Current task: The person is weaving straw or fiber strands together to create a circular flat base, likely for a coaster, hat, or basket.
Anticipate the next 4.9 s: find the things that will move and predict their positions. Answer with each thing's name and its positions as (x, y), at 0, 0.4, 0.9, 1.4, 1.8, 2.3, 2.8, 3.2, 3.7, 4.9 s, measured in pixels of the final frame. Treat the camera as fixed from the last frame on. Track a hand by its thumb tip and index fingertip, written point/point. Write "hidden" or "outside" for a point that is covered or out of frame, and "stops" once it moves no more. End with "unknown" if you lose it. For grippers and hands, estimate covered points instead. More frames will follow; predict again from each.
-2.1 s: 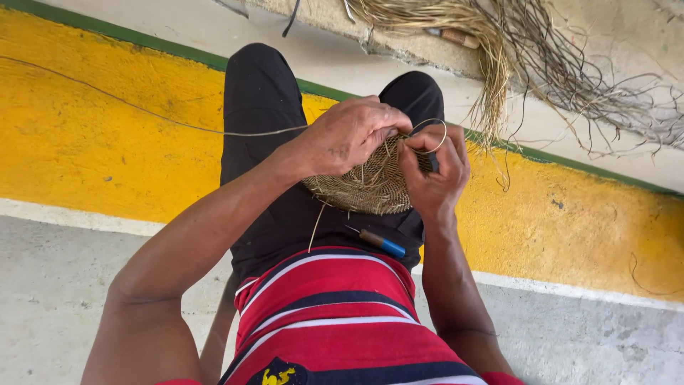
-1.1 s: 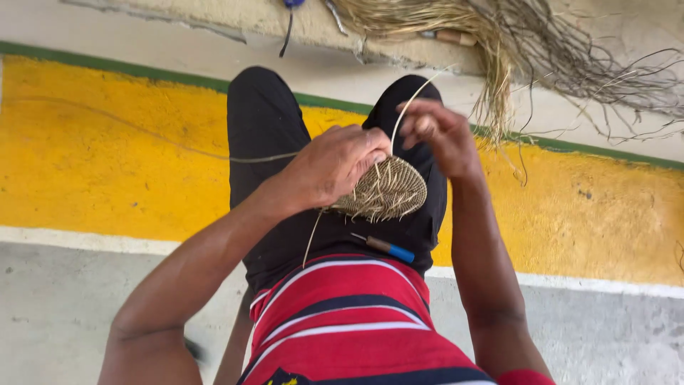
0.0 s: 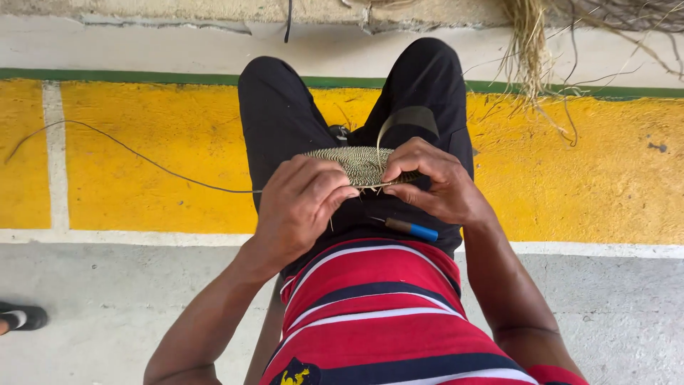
round woven fiber base: (361, 169) (363, 180) (363, 181) (356, 179) (356, 176) (369, 165) (372, 167) stops
long dark fiber strand: (141, 156) (137, 182) (145, 177) (135, 189) (138, 188) (147, 163) (153, 173) (163, 170) (166, 166) (170, 166)
short pale straw strand: (388, 122) (385, 121) (373, 119) (375, 119) (379, 120) (384, 84) (391, 85) (401, 80) (423, 113) (443, 109)
left hand: (358, 195)/(347, 181) (358, 207)/(344, 196) (365, 195)/(344, 185) (374, 195)/(349, 201) (373, 195)/(343, 193) (367, 157)/(360, 144) (373, 143)/(370, 133) (382, 138)/(384, 131) (377, 129)/(397, 113) (388, 127)/(411, 116)
right hand: (385, 192)/(388, 175) (395, 198)/(396, 182) (389, 195)/(394, 179) (386, 189)/(391, 178) (387, 190)/(392, 177) (396, 159)/(403, 146) (403, 149)/(412, 141) (410, 105)/(402, 115) (445, 101)/(436, 112) (406, 135)/(413, 129)

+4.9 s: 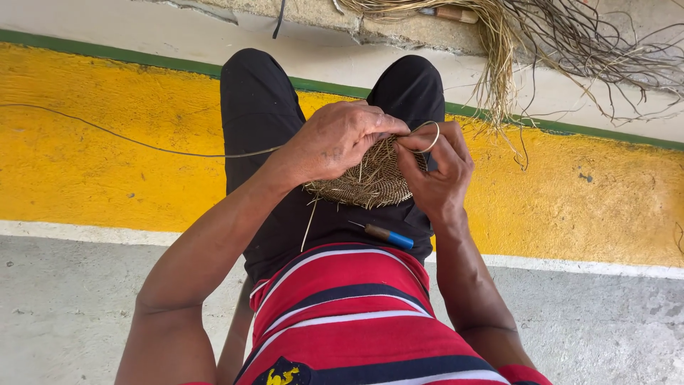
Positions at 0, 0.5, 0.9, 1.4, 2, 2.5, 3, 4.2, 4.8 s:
short pale straw strand: (436, 126) (433, 125) (434, 118) (430, 123) (419, 149) (413, 113) (399, 115) (423, 110) (420, 118)
left hand: (383, 136)/(406, 128) (381, 137)/(403, 128) (388, 135)/(394, 122) (386, 140)/(383, 136) (377, 161)/(379, 156) (383, 151)/(380, 148) (389, 131)/(390, 131) (380, 126)/(398, 114) (376, 134)/(392, 122)
right hand: (398, 146)/(407, 141) (394, 149)/(404, 144) (398, 150)/(406, 145) (395, 154)/(405, 149) (407, 155)/(402, 142) (429, 95)/(428, 97) (411, 72)/(423, 105) (395, 142)/(406, 135) (392, 144)/(402, 138)

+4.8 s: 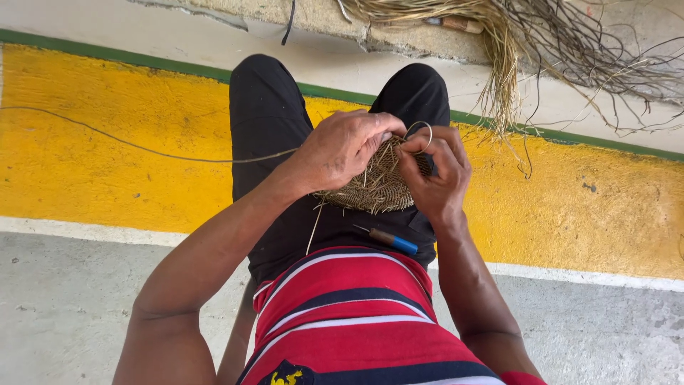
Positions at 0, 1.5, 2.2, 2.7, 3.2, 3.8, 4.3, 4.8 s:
round woven fiber base: (370, 175) (375, 176) (367, 175) (367, 178) (370, 185) (375, 197) (376, 184) (372, 182)
short pale straw strand: (427, 125) (394, 89) (419, 132) (420, 131) (403, 153) (393, 170) (397, 139) (387, 111)
left hand: (382, 140)/(399, 128) (387, 141)/(389, 138) (389, 139)/(398, 130) (389, 141)/(399, 132) (378, 158)/(376, 147) (377, 185)/(376, 178) (383, 158)/(382, 153) (382, 151)/(379, 147)
right hand: (399, 150)/(408, 144) (402, 85)/(416, 116) (405, 160)/(412, 154) (399, 154)/(407, 148) (407, 171)/(405, 158) (404, 155)/(401, 156) (397, 112)/(413, 138) (434, 104)/(431, 120)

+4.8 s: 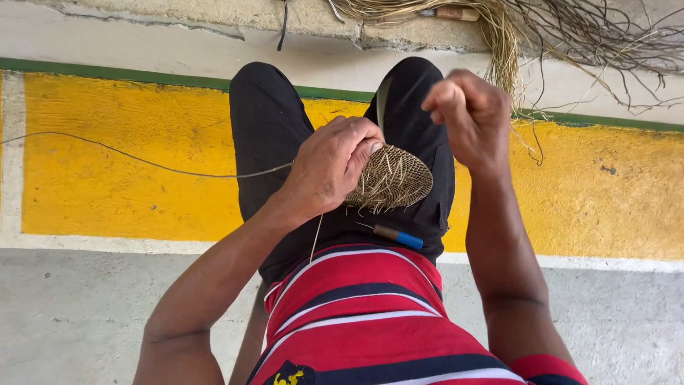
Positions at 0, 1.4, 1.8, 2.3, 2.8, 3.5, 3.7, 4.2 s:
round woven fiber base: (372, 178) (352, 183) (354, 192) (356, 203) (373, 207) (376, 190) (381, 192) (377, 164)
long dark fiber strand: (152, 164) (234, 61) (253, 87) (139, 165) (143, 136) (156, 156) (161, 144) (155, 104)
short pale straw strand: (382, 105) (402, 113) (413, 123) (390, 178) (381, 180) (389, 159) (382, 147) (403, 85)
left hand: (379, 146)/(377, 142) (338, 140)/(337, 134) (357, 177)/(352, 157) (348, 229)/(343, 207) (360, 215)/(359, 200) (375, 223)/(382, 200) (377, 202)/(380, 185) (381, 139)/(383, 129)
right hand: (431, 94)/(430, 110) (380, 175)/(367, 157) (393, 188)/(378, 170) (396, 226)/(399, 212) (393, 227)/(384, 217) (399, 213)/(406, 186) (396, 199)/(407, 170) (398, 99)/(394, 117)

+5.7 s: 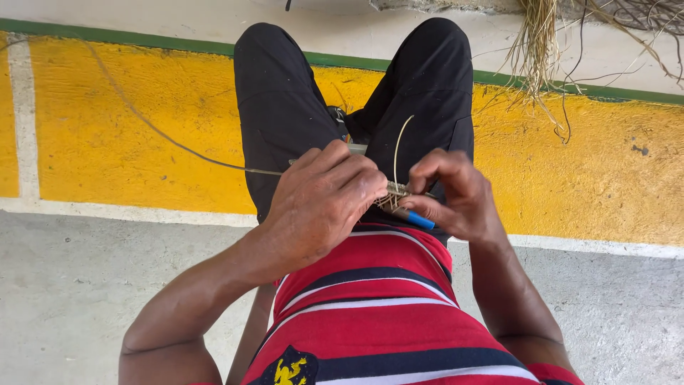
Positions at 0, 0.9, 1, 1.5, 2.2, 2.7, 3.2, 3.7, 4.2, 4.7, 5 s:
round woven fiber base: (389, 191) (383, 156) (382, 151) (382, 153) (381, 156) (381, 154) (382, 153) (381, 153) (387, 157) (390, 180) (391, 190)
long dark fiber strand: (144, 120) (162, 83) (163, 78) (172, 81) (171, 83) (172, 86) (173, 87) (169, 100) (166, 100) (147, 134) (134, 139)
short pale straw strand: (398, 148) (440, 147) (434, 105) (434, 104) (420, 110) (418, 110) (416, 107) (416, 106) (410, 114) (399, 150) (392, 170)
left hand: (379, 201)/(381, 187) (400, 122)/(419, 111) (406, 113)/(421, 104) (402, 108)/(422, 100) (406, 110)/(424, 100) (401, 111)/(427, 101) (405, 107)/(427, 98) (407, 104)/(402, 98) (402, 113)/(402, 105) (384, 169)/(385, 163) (379, 186)/(384, 174)
right hand: (407, 205)/(414, 178) (449, 135)/(433, 128) (440, 128)/(438, 121) (426, 124)/(443, 124) (416, 122)/(430, 115) (419, 117)/(427, 112) (418, 112)/(424, 111) (418, 118)/(427, 117) (416, 125)/(421, 122) (419, 146)/(410, 136) (402, 177)/(403, 171)

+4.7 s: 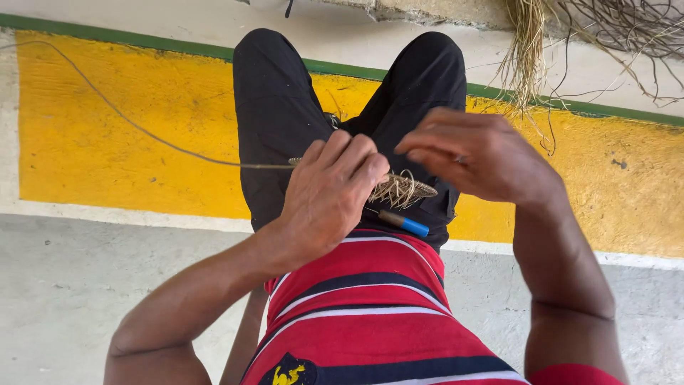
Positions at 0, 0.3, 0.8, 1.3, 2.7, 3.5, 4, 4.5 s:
round woven fiber base: (385, 188) (385, 198) (390, 168) (384, 159) (372, 163) (383, 163) (386, 178) (385, 169)
long dark fiber strand: (144, 132) (129, 136) (164, 81) (157, 76) (158, 104) (151, 107) (150, 84) (154, 77)
short pale straw strand: (394, 159) (387, 179) (428, 104) (418, 108) (403, 118) hidden hidden (401, 127)
left hand: (379, 178)/(380, 172) (374, 194)/(379, 182) (398, 142)/(406, 132) (388, 130)/(402, 122) (400, 120)/(414, 108) (385, 134)/(409, 118) (377, 165)/(409, 158) (399, 141)/(396, 136)
right hand: (414, 157)/(406, 146) (396, 186)/(397, 180) (416, 110)/(426, 125) (430, 84)/(431, 101) (404, 127)/(416, 125) (415, 144)/(411, 125) (404, 143)/(396, 138) (408, 103)/(430, 124)

